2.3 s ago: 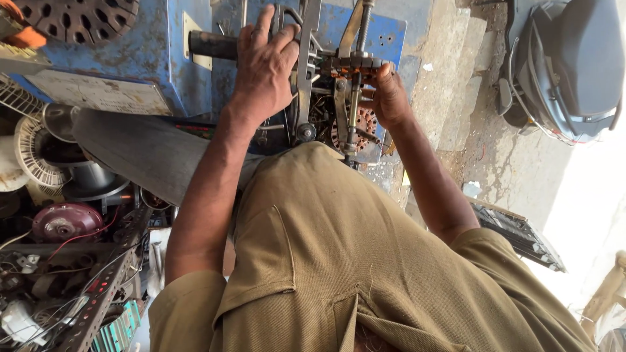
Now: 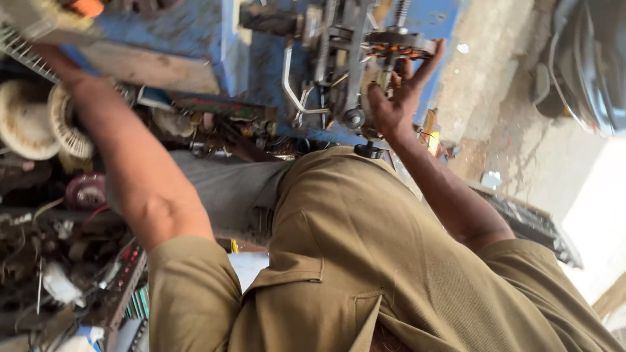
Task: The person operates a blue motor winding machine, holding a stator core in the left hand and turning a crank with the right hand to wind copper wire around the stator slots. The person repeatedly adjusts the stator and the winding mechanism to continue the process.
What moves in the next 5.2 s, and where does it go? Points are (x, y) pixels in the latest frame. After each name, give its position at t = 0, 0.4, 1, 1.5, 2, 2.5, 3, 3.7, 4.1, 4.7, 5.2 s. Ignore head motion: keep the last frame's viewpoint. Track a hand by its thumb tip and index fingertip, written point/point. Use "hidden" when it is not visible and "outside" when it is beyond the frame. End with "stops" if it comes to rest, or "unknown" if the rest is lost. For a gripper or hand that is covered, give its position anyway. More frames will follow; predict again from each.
left hand: outside (136, 89)/(106, 79) (257, 116)/(255, 110) (263, 109)/(264, 110) (95, 90)/(96, 89) outside (25, 6)/outside (21, 20)/outside (18, 27)/outside (23, 31)/outside (22, 27)/outside

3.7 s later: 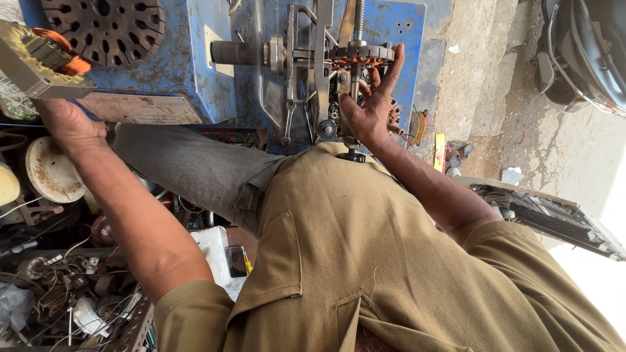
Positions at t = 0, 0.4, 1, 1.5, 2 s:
left hand: (39, 85)/(34, 60) (37, 90)/(36, 62) (41, 93)/(60, 64) (39, 90)/(34, 62) (39, 89)/(24, 64)

